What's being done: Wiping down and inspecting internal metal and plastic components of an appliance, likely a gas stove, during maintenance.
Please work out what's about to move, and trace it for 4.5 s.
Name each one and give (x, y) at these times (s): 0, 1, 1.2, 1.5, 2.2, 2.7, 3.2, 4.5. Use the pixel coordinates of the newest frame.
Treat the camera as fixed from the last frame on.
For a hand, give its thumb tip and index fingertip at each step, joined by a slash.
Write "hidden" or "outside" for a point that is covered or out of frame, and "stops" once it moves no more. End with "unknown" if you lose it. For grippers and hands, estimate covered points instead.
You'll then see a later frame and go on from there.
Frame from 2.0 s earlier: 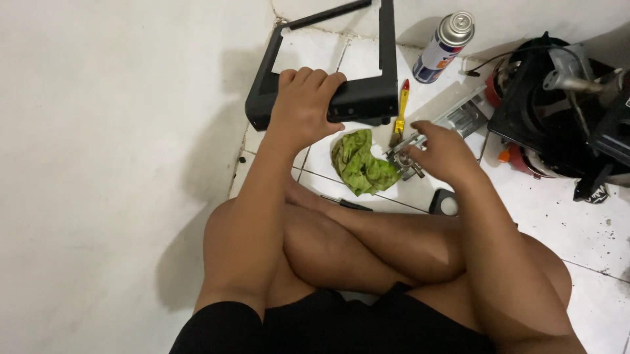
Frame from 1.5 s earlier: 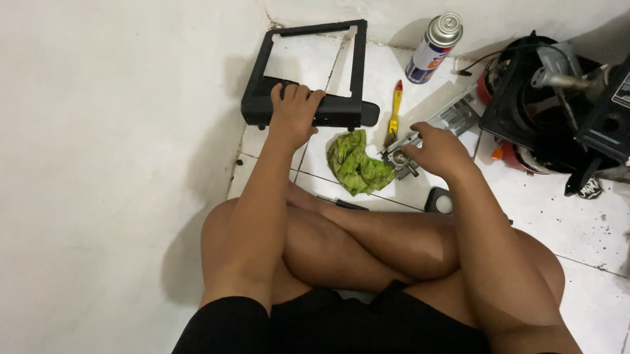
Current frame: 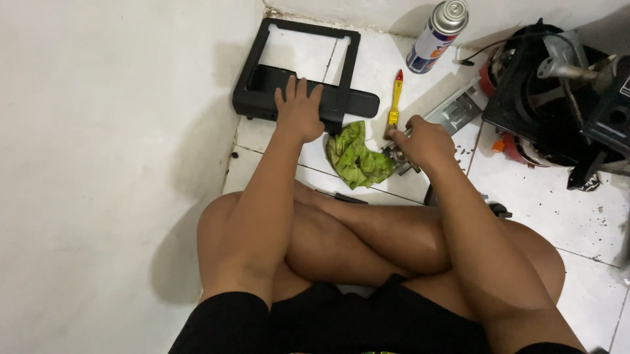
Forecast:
black stove body frame: (297, 75) (283, 77) stops
silver metal bracket with gas valve: (445, 120) (400, 92) (379, 80) (353, 68) (351, 70) (395, 66) (392, 63) (385, 63)
left hand: (313, 121)/(318, 87) (374, 98)/(357, 81) (389, 106)/(358, 85) (348, 76)/(335, 61) (328, 80)/(338, 58) (372, 114)/(376, 62) (364, 116)/(370, 62) (367, 113)/(361, 66)
right hand: (392, 131)/(411, 129) (374, 151)/(385, 134) (355, 156)/(360, 139) (371, 141)/(401, 96) (389, 133)/(384, 108) (437, 108)/(414, 91) (433, 111)/(414, 90) (412, 128)/(411, 94)

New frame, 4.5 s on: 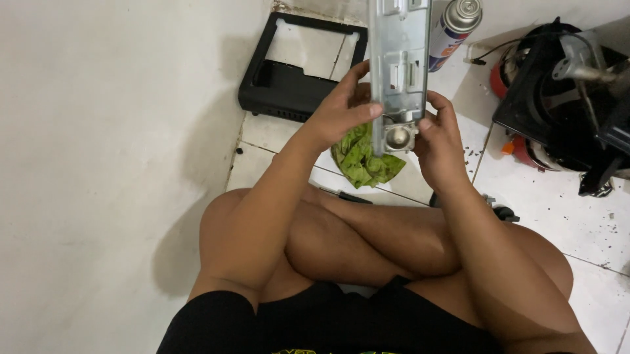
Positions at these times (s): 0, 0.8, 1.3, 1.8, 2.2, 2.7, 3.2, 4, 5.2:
silver metal bracket with gas valve: (399, 61) (382, 66) (375, 65) (363, 60) (321, 39) (298, 28) (296, 21) (320, 17) (328, 27)
black cover panel with label: (616, 114) (616, 114) (616, 114) (616, 114) outside (607, 84) (361, 85) (382, 34) (382, 34)
burner assembly on metal plate: (593, 75) (593, 75) (593, 75) (593, 75) (593, 75) (593, 75) (593, 75) (593, 75) (622, 59)
left hand: (379, 111)/(373, 64) (363, 96)/(363, 66) (359, 90)/(357, 65) (351, 83)/(344, 55) (303, 56)/(294, 28) (280, 44)/(263, 10) (269, 41)/(265, 2) (305, 42)/(297, 8) (319, 54)/(309, 22)
right hand: (423, 128)/(422, 94) (403, 137)/(403, 98) (404, 130)/(403, 97) (505, 88)/(560, 60) (603, 113)/(629, 101) (626, 110)/(606, 117) (376, 126)/(381, 81) (460, 94)/(487, 64) outside

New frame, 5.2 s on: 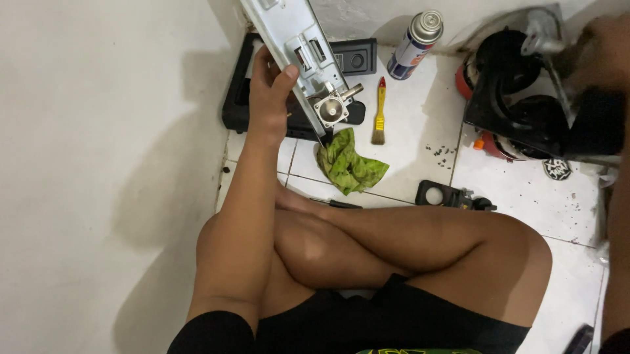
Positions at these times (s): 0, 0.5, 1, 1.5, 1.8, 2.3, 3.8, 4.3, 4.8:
silver metal bracket with gas valve: (298, 47) (299, 47) (309, 45) (323, 62) (326, 70) (328, 72) (317, 73) (336, 75) (353, 87)
burner assembly on metal plate: (566, 54) (561, 51) (560, 45) (439, 101) (399, 107) (394, 109) (456, 87) (405, 109) (412, 117)
left hand: (292, 73)/(280, 44) (293, 74)/(281, 45) (301, 70)/(291, 41) (307, 83)/(310, 61) (309, 92)/(310, 68) (304, 101)/(313, 68) (329, 89)/(310, 86) (350, 107)/(325, 90) (364, 124)/(337, 106)
right hand: (584, 93)/(590, 50) (563, 76)/(587, 29) (549, 68)/(591, 3) (445, 127)/(478, 58) (408, 132)/(422, 82) (395, 131)/(396, 89) (463, 106)/(501, 63) (401, 140)/(448, 87) (400, 150)/(458, 106)

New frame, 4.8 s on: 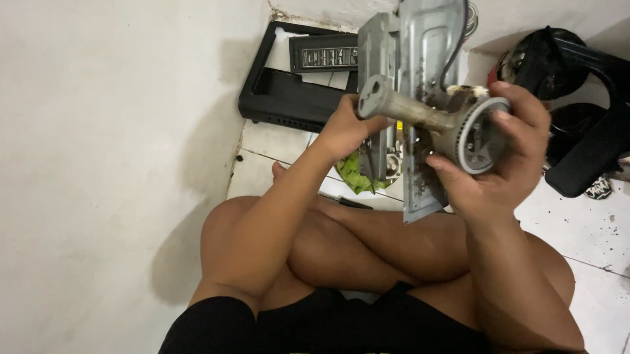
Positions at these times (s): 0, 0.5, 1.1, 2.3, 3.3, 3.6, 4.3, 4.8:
silver metal bracket with gas valve: (378, 84) (307, 46) (265, 35) (293, 33) (301, 31) (314, 35) (316, 35) (310, 38)
burner assembly on metal plate: (445, 123) (458, 109) (381, 91) (372, 135) stops
long black plate with holes: (596, 146) (596, 146) (596, 146) (596, 146) outside outside (535, 135) (437, 124)
left hand: (387, 123)/(359, 103) (310, 67)/(272, 32) (263, 51)/(223, 10) (281, 52)/(263, 21) (296, 60)/(275, 19) (301, 76)/(301, 26) (322, 89)/(304, 20) (330, 78)/(300, 37)
right hand: (426, 156)/(496, 115) (443, 137)/(510, 89) (376, 112)/(391, 64) (392, 136)/(413, 103) (605, 154)/outside outside (482, 178)/(520, 132) (414, 193)/(451, 152)

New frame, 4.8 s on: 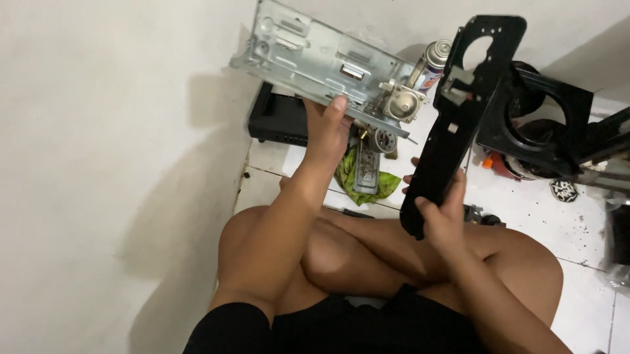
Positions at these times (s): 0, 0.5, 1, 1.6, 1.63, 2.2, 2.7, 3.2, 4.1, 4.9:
silver metal bracket with gas valve: (325, 69) (324, 69) (323, 70) (315, 68) (314, 68) (311, 76) (323, 79) (336, 80) (345, 93) (366, 115)
long black plate with holes: (456, 123) (422, 140) (412, 147) (416, 145) (416, 144) (422, 142) (445, 130) (467, 146) (463, 186) (504, 243)
left hand: (343, 101)/(314, 69) (327, 100)/(310, 66) (333, 102)/(307, 70) (334, 100)/(298, 74) (336, 101)/(298, 76) (357, 117)/(308, 91) (363, 117)/(316, 89) (384, 117)/(321, 90) (382, 143)/(346, 95) (335, 138)/(371, 96)
right hand: (417, 200)/(447, 163) (393, 213)/(409, 169) (375, 223)/(400, 174) (392, 222)/(406, 174) (392, 221)/(406, 174) (396, 220)/(411, 173) (404, 212)/(424, 167) (416, 224)/(439, 178) (409, 250)/(434, 202) (408, 287)/(453, 245)

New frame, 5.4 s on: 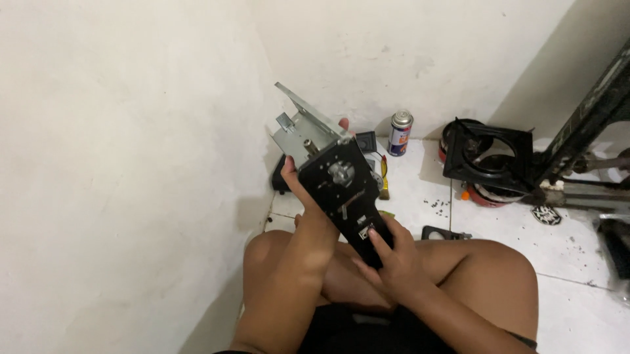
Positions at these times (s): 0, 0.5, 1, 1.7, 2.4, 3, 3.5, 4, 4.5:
silver metal bracket with gas valve: (310, 128) (306, 144) (300, 155) (323, 161) (313, 162) (321, 168) (325, 168) (321, 171) (319, 170)
long black plate with holes: (349, 202) (338, 208) (336, 217) (356, 216) (357, 204) (364, 202) (389, 204) (405, 202) (398, 199)
left hand: (287, 158)/(319, 145) (291, 173)/(323, 151) (285, 181)/(318, 148) (296, 196)/(311, 190) (288, 176)/(305, 175) (303, 202)/(311, 187) (315, 190)/(325, 169) (319, 195)/(335, 172) (323, 196)/(327, 172)
right hand: (357, 257)/(369, 228) (354, 245)/(359, 223) (354, 251)/(355, 226) (361, 234)/(364, 219) (370, 217)/(361, 205) (345, 208)/(381, 150) (367, 210)/(400, 160) (386, 215)/(408, 179) (378, 209)/(403, 176)

